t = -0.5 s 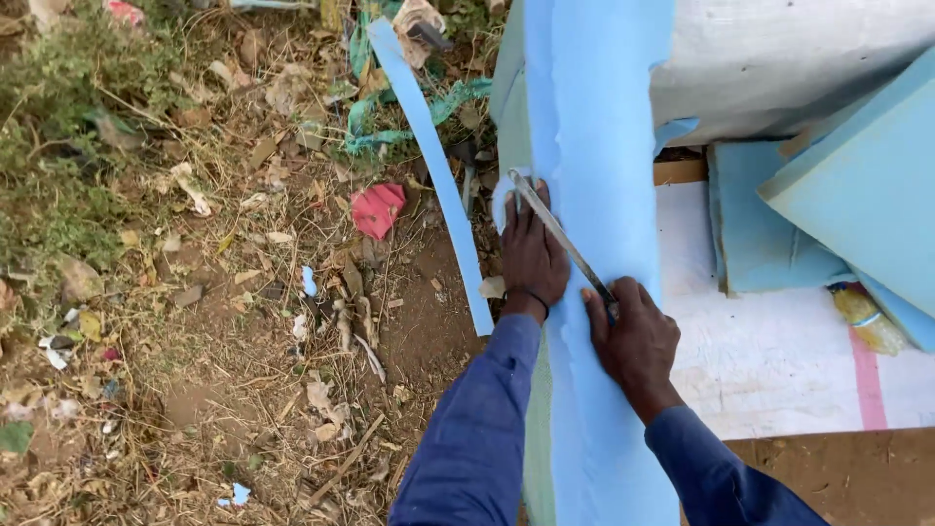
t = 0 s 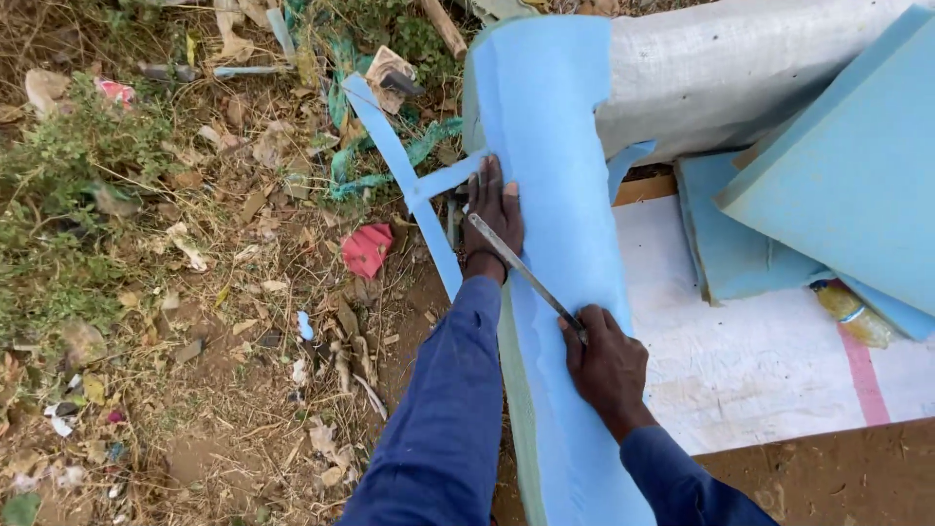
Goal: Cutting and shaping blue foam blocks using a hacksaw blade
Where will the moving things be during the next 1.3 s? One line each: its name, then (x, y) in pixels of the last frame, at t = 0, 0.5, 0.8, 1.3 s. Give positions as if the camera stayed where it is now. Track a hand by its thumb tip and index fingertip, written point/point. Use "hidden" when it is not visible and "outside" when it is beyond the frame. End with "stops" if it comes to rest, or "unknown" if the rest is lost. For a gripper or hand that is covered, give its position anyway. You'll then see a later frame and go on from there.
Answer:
short blue foam strip: (450, 177) (447, 315) (419, 523) (504, 443)
left hand: (513, 190)/(494, 162) (484, 244)/(479, 235) (444, 453)/(444, 428) (584, 422)/(555, 390)

